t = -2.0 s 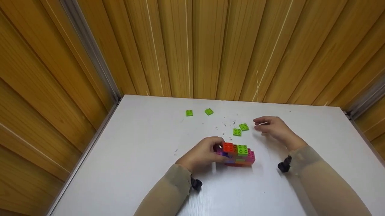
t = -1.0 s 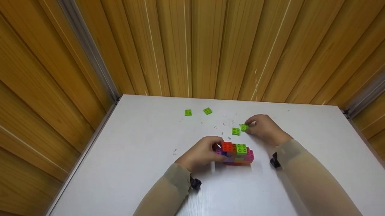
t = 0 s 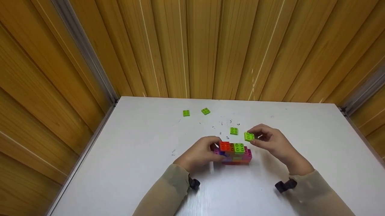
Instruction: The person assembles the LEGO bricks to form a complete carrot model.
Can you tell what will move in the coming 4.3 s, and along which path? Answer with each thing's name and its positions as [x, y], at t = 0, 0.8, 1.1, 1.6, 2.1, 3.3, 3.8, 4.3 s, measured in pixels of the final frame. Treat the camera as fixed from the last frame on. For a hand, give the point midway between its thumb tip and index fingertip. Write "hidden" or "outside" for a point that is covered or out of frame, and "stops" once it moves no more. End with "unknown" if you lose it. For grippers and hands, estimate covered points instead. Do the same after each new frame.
lime green square LEGO plate: [249, 137] [244, 145] stops
left hand: [230, 156] [230, 157] [230, 157] [230, 157] [231, 157] [230, 157] [231, 157] [210, 132]
right hand: [252, 139] [247, 148] [247, 149] [247, 150] [245, 150] [245, 153] [245, 157] [245, 157]

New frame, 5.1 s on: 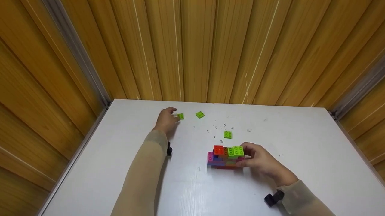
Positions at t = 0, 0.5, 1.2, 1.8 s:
lime green square LEGO plate: [180, 116] [180, 116] [186, 116] [193, 116]
left hand: [181, 116] [181, 118] [187, 119] [196, 120]

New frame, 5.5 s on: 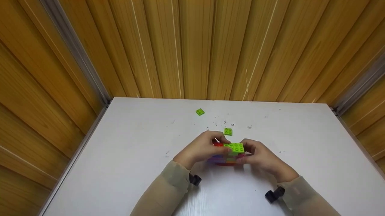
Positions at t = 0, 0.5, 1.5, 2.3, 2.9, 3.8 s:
left hand: [234, 151] [234, 151] [208, 122] [198, 111] [202, 114] unknown

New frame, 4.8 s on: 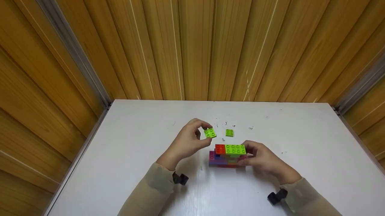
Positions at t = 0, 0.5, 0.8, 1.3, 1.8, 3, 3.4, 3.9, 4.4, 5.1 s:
lime green square LEGO plate: [210, 133] [214, 145] stops
left hand: [215, 136] [220, 149] [220, 151] [224, 150] [224, 151] [221, 159] stops
right hand: [240, 160] [240, 159] [241, 160] [241, 160] [241, 160] [241, 160] [240, 159] [246, 140] [234, 133] [234, 136]

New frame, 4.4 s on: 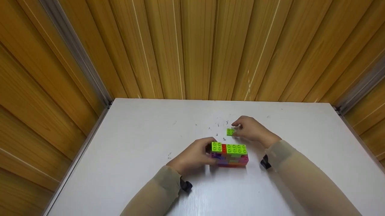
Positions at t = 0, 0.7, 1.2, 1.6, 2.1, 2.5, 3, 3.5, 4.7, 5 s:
lime green square LEGO plate: [230, 132] [233, 133] [244, 134] [250, 139] [247, 146] stops
right hand: [235, 132] [235, 136] [247, 138] [252, 143] [249, 150] [249, 151] [247, 152] [248, 151] [248, 151] [246, 156]

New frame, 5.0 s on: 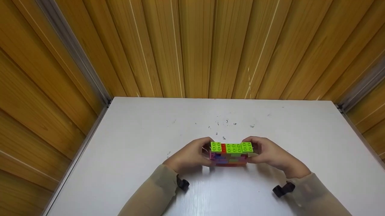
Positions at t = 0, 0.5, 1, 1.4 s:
multicolored LEGO carrot model: [229, 155] [229, 153] [228, 148] [227, 140]
lime green square LEGO plate: [239, 148] [239, 146] [238, 138] [234, 127]
lime green square LEGO plate: [231, 148] [231, 146] [230, 137] [227, 127]
lime green square LEGO plate: [216, 146] [216, 145] [215, 135] [212, 125]
lime green square LEGO plate: [247, 146] [246, 145] [245, 137] [241, 125]
left hand: [219, 160] [217, 159] [216, 153] [214, 144]
right hand: [246, 156] [245, 157] [246, 150] [245, 143]

